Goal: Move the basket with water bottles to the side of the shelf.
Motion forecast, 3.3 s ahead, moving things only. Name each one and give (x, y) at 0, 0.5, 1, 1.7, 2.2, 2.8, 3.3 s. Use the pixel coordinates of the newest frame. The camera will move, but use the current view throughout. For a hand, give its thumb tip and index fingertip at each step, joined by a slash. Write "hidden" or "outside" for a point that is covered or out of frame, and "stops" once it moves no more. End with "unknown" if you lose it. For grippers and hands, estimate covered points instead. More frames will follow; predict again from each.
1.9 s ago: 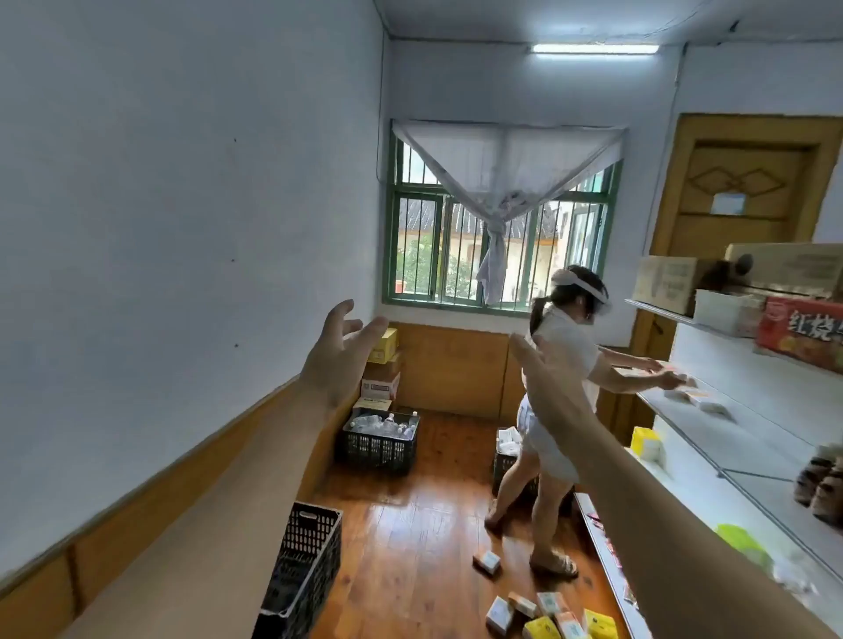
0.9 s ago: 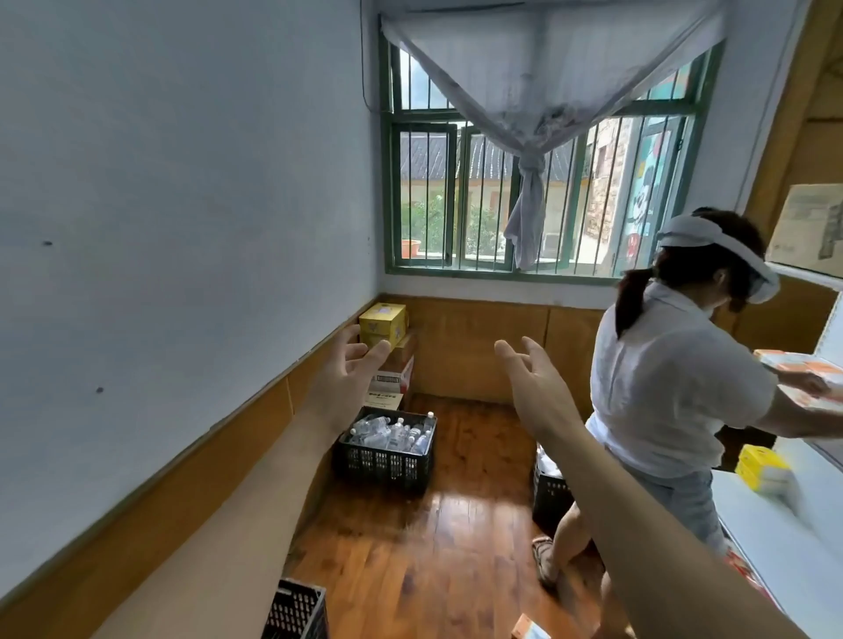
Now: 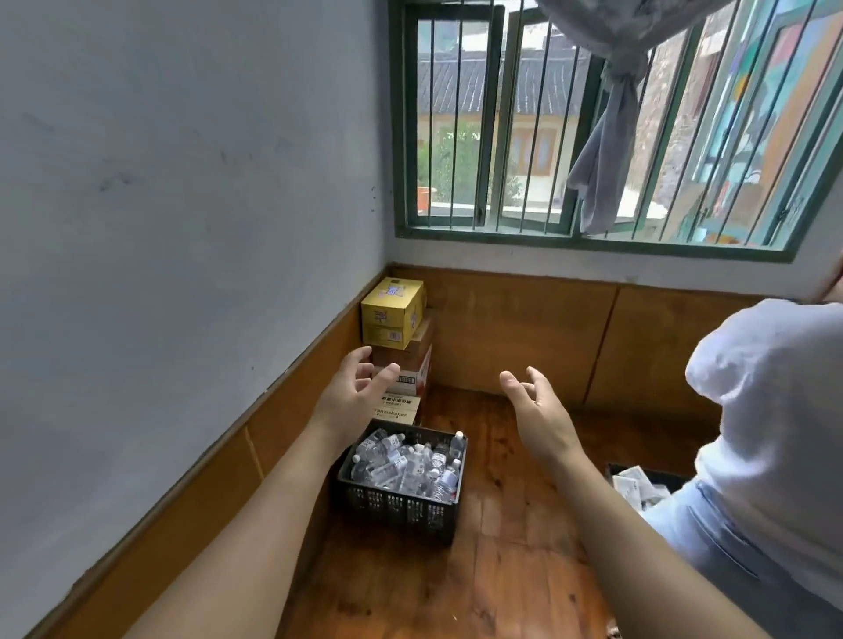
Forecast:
left hand: (393, 359)/(370, 341) (394, 328)/(380, 327) (381, 328)/(375, 332) (374, 414)/(357, 419) (362, 432)/(363, 446) (361, 436)/(361, 449) (354, 436)/(355, 455)
right hand: (506, 371)/(528, 363) (473, 336)/(487, 339) (437, 343)/(452, 351) (446, 420)/(462, 441) (454, 448)/(453, 460) (456, 452)/(461, 471) (465, 440)/(462, 459)

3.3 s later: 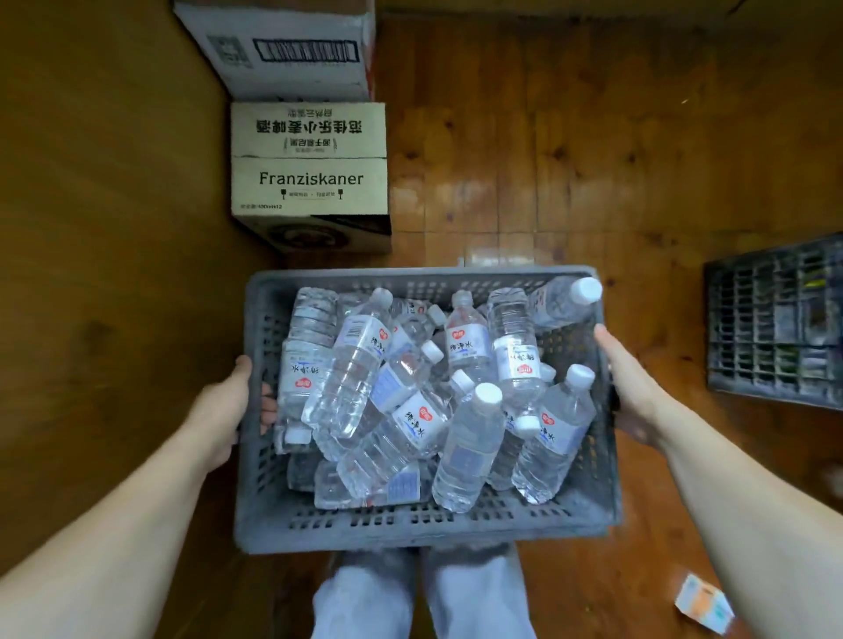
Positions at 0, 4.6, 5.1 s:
dark gray plastic basket: (428, 406) outside outside
small clear water bottle: (560, 302) outside outside
small clear water bottle: (516, 349) outside outside
small clear water bottle: (469, 448) outside outside
small clear water bottle: (555, 435) outside outside
small clear water bottle: (402, 436) outside outside
right hand: (593, 321)/(564, 340) outside outside

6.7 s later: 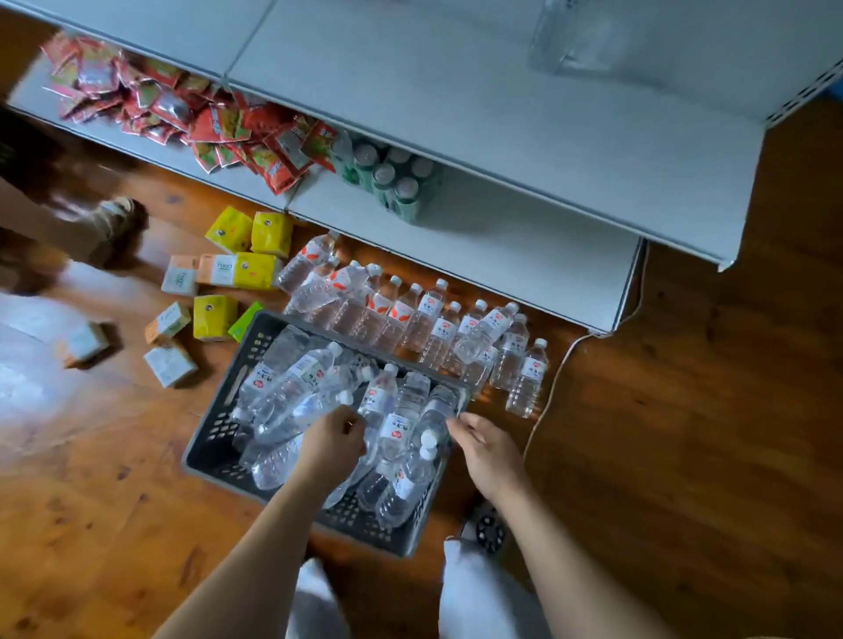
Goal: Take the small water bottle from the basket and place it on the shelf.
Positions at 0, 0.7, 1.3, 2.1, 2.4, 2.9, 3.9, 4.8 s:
small clear water bottle: (436, 415) (435, 408) (435, 403) (440, 414) (448, 387) (538, 277) (610, 34) outside
left hand: (359, 418)/(364, 430) (485, 377)/(479, 369) (448, 420)/(430, 410) (426, 430)/(432, 397) (464, 406)/(446, 368) (557, 280)/(548, 250) (554, 70)/(531, 37) (560, 64)/(542, 12)
right hand: (449, 414)/(452, 413) (522, 388)/(526, 369) (450, 416)/(442, 402) (438, 420)/(429, 394) (450, 370)/(448, 360) (544, 301)/(556, 253) (586, 87)/(641, 31) (585, 65)/(623, 33)

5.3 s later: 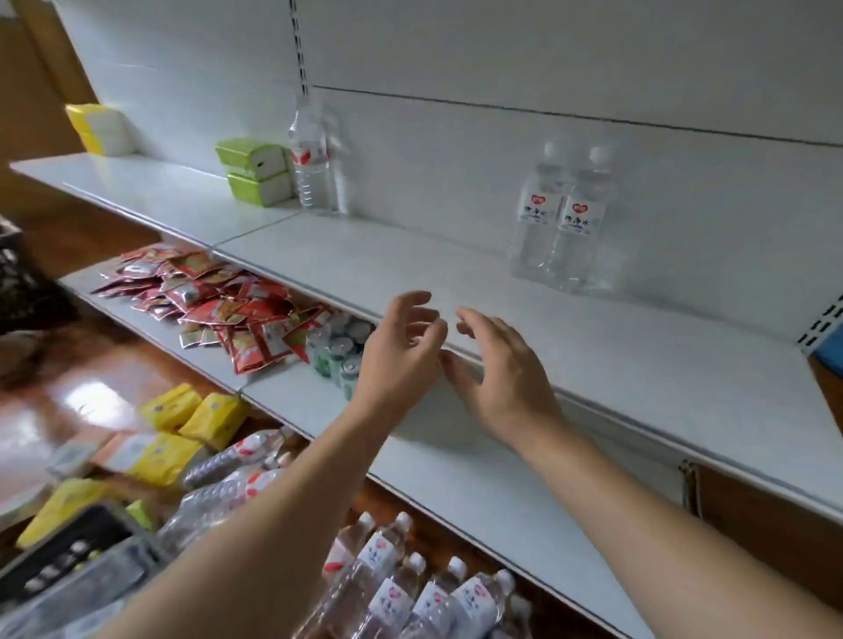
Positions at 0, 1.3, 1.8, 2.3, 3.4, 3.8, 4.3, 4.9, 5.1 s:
small clear water bottle: hidden outside outside (515, 425) (636, 245) (628, 230) stops
left hand: (440, 321)/(433, 296) outside (289, 615)/(294, 518) (511, 357)/(512, 315) (576, 293)/(565, 249) (572, 293)/(570, 247) (574, 292)/(558, 257) (294, 491)/(304, 464) outside
right hand: (443, 354)/(458, 314) outside outside/(301, 573) (494, 480)/(545, 370) (610, 290)/(667, 239) (605, 272)/(655, 234) (602, 301)/(638, 269) (297, 516)/(312, 459) outside/(177, 615)

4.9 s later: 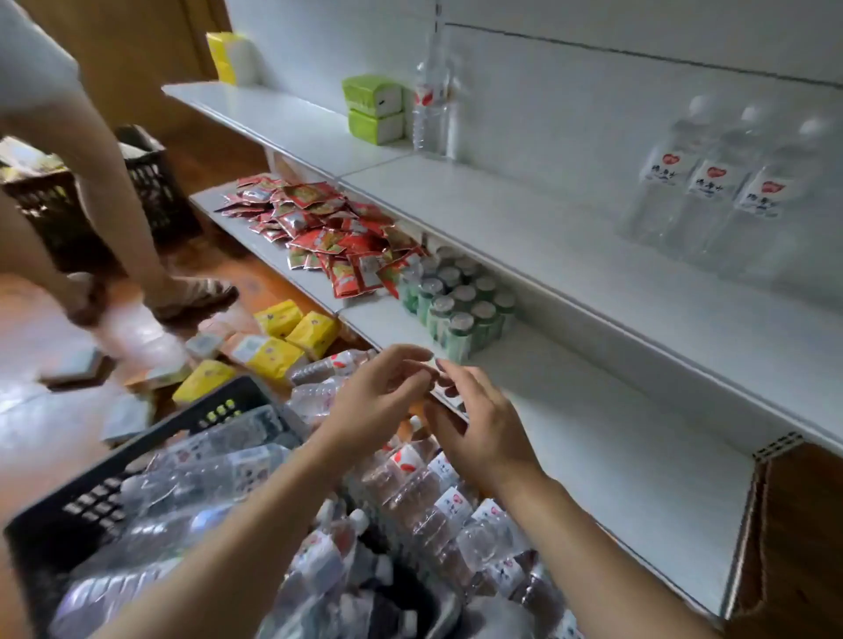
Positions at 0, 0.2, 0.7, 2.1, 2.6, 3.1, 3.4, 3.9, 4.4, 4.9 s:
small clear water bottle: outside outside outside (820, 312) outside (820, 224) stops
left hand: (434, 375)/(437, 359) (309, 473)/(315, 471) (180, 608)/(210, 582) (842, 295)/(808, 262) (772, 295)/(755, 269) (743, 279)/(739, 236) (741, 277)/(735, 238) (731, 290)/(714, 260) (443, 432)/(441, 429) outside
right hand: (428, 397)/(435, 360) (314, 504)/(327, 451) (199, 609)/(230, 605) (756, 353)/(802, 299) (797, 297)/outside (782, 249)/(842, 230) (780, 253)/(835, 236) (733, 308)/(764, 289) (448, 453)/(443, 414) outside

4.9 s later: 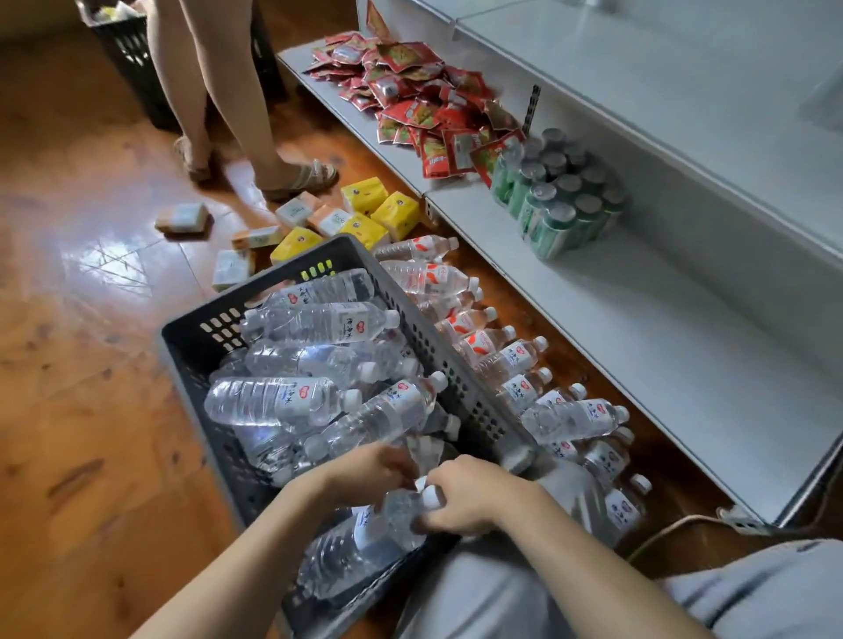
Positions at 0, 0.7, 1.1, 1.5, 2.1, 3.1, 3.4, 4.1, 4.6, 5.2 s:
small clear water bottle: (365, 540) (490, 435) (715, 322) outside outside outside outside hidden hidden hidden
small clear water bottle: (279, 401) (279, 401) (279, 401) (279, 401) (279, 401) (279, 401) (279, 401) (279, 401) (279, 401) (310, 389)
left hand: (396, 478)/(417, 484) (508, 412)/(522, 391) (758, 296)/(720, 294) outside outside outside outside (449, 324)/(455, 308) (307, 406)/(330, 371) (338, 419)/(329, 367)
right hand: (416, 519)/(440, 509) (528, 385)/(519, 346) (697, 352)/(741, 289) outside outside outside outside (467, 336)/(468, 303) (341, 415)/(352, 368) (350, 365)/(349, 354)

